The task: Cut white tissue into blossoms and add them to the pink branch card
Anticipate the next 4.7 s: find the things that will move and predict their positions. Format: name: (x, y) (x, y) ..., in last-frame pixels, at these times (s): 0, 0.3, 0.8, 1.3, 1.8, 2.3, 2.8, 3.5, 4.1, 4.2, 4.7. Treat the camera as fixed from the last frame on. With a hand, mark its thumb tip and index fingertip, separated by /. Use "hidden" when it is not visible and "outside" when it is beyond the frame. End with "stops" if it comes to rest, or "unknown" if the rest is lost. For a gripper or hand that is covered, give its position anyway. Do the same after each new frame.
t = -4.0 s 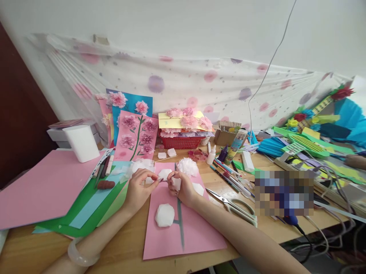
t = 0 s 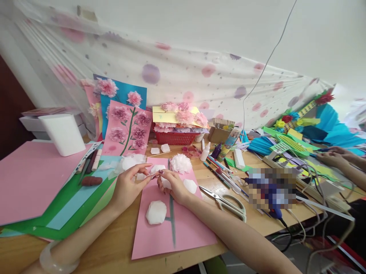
thin white tissue layer: (157, 174) (153, 175) (155, 174) (153, 172) (144, 163) (134, 164) hidden hidden hidden hidden hidden
thin white tissue layer: hidden hidden hidden hidden hidden hidden (154, 173) (155, 174) (154, 170) (152, 170) (129, 162)
left hand: (151, 174)/(150, 164) (152, 176)/(153, 168) (153, 178)/(155, 169) (147, 173)/(148, 163) (139, 163)/(136, 157) (133, 164)/(136, 160) (149, 175)/(150, 174) (149, 175)/(148, 178) (150, 175)/(151, 169) (148, 172)/(149, 166) (124, 161)/(124, 157)
right hand: (159, 171)/(156, 177) (154, 177)/(155, 180) (157, 178)/(156, 180) (158, 177)/(157, 180) (159, 177)/(159, 181) (160, 177)/(160, 182) (159, 178)/(155, 178) (159, 174)/(157, 179) (156, 177)/(158, 177) (155, 177)/(158, 179) (152, 182)/(155, 183)

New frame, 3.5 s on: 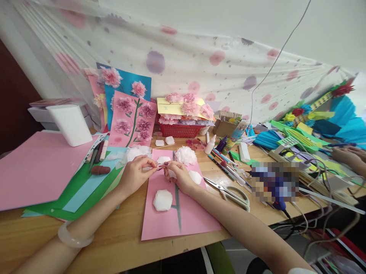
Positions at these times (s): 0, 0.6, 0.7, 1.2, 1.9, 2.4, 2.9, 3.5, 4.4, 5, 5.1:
stack of small white tissue squares: (172, 174) (172, 168) (172, 168) (168, 169) (156, 159) (168, 170) (168, 173) (168, 172) (172, 174) stops
thin white tissue layer: (161, 165) (160, 162) (159, 161) (135, 154) hidden hidden hidden hidden hidden hidden hidden
left hand: (155, 167)/(155, 169) (157, 166)/(157, 161) (154, 163)/(155, 158) (130, 152)/(130, 149) (150, 160)/(151, 156) (162, 172)/(160, 175) (160, 169)/(157, 172) (163, 172)/(159, 175) (158, 166)/(156, 158) (159, 171)/(159, 165) (159, 170)/(158, 164)
right hand: (166, 165)/(163, 170) (162, 168)/(164, 169) (161, 169)/(164, 170) (158, 173)/(161, 174) (159, 147)/(148, 152) (166, 158)/(163, 161) (171, 156)/(165, 163) (167, 162)/(164, 161) (166, 162)/(164, 169) (166, 170)/(167, 172) (167, 170)/(167, 172)

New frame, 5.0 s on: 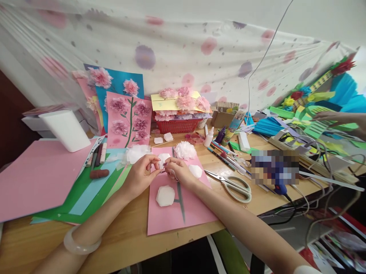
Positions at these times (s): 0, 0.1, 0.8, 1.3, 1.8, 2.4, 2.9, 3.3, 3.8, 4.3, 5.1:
thin white tissue layer: (162, 164) (162, 164) (162, 165) (159, 160) (148, 151) (144, 153) hidden hidden hidden hidden hidden
thin white tissue layer: hidden hidden hidden hidden hidden hidden (163, 161) (162, 162) (160, 163) (143, 154) (142, 153)
left hand: (159, 168)/(158, 162) (159, 167)/(158, 162) (160, 170)/(159, 163) (155, 162)/(154, 155) (145, 155)/(147, 152) (143, 154)/(143, 150) (160, 166)/(161, 163) (159, 165)/(155, 166) (159, 166)/(154, 164) (142, 153)/(142, 152) (149, 158)/(147, 161)

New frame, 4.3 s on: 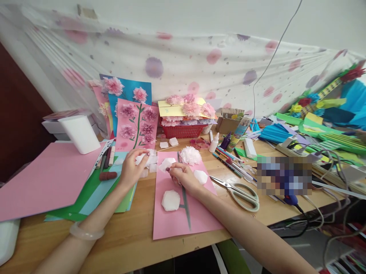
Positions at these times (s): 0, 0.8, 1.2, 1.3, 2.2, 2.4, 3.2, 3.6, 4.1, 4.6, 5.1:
left hand: (150, 156)/(149, 155) (156, 161)/(153, 164) (170, 175)/(170, 169) (173, 178)/(173, 173) (168, 172)/(163, 175) (165, 168)/(161, 170) (168, 175)/(171, 173) (165, 171)/(167, 173) (166, 171)/(168, 169) (168, 173)/(169, 173) (164, 167)/(163, 170)
right hand: (168, 169)/(170, 173) (169, 164)/(167, 169) (177, 158)/(170, 161) (175, 159)/(169, 161) (171, 167)/(168, 162) (174, 160)/(170, 162) (175, 159)/(168, 164) (175, 159)/(166, 163) stops

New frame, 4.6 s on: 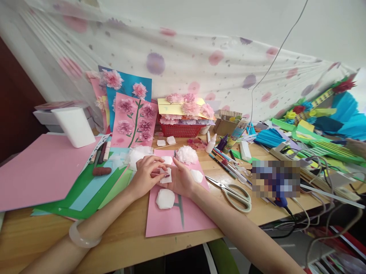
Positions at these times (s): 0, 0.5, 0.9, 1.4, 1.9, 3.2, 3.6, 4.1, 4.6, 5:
stack of small white tissue squares: (166, 177) (167, 174) (173, 173) (172, 174) (175, 172) hidden hidden hidden (172, 173) (173, 172)
left hand: (164, 171)/(165, 171) (161, 166)/(159, 168) (158, 160)/(152, 154) (161, 163)/(156, 155) (161, 163)/(159, 161) (158, 161)/(154, 162) (161, 162)/(161, 163) (156, 159)/(154, 159) (157, 166)/(160, 166) (156, 164)/(158, 165)
right hand: (172, 157)/(160, 165) (171, 157)/(162, 163) (165, 163)/(167, 168) (163, 166)/(164, 169) (166, 164)/(166, 167) (169, 160)/(169, 164) (169, 160)/(169, 164) (170, 160)/(168, 163) (167, 162)/(160, 167) (168, 164)/(168, 169)

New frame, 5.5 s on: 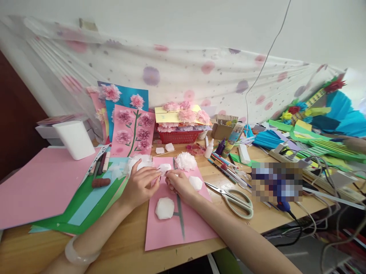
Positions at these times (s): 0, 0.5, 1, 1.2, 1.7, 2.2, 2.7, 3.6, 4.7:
stack of small white tissue squares: (172, 179) (173, 178) (168, 181) (167, 180) (168, 179) (172, 178) (172, 178) (170, 188) (171, 184)
thin white tissue layer: (161, 171) (148, 166) (138, 163) hidden hidden hidden hidden hidden hidden
thin white tissue layer: hidden hidden hidden hidden (162, 173) (158, 169) (160, 171) (161, 181) (161, 174)
left hand: (156, 178)/(163, 176) (153, 170)/(154, 162) (143, 165)/(141, 155) (166, 183)/(170, 178) (159, 173)/(159, 174) (159, 172)/(151, 172) (159, 170)/(158, 171) (165, 186)/(158, 185) (158, 176)/(161, 175)
right hand: (166, 172)/(168, 180) (162, 175)/(167, 182) (167, 165)/(161, 173) (168, 164)/(162, 172) (167, 167)/(164, 169) (163, 174)/(164, 176) (163, 173)/(165, 176) (162, 182)/(164, 189) (167, 176)/(163, 182)

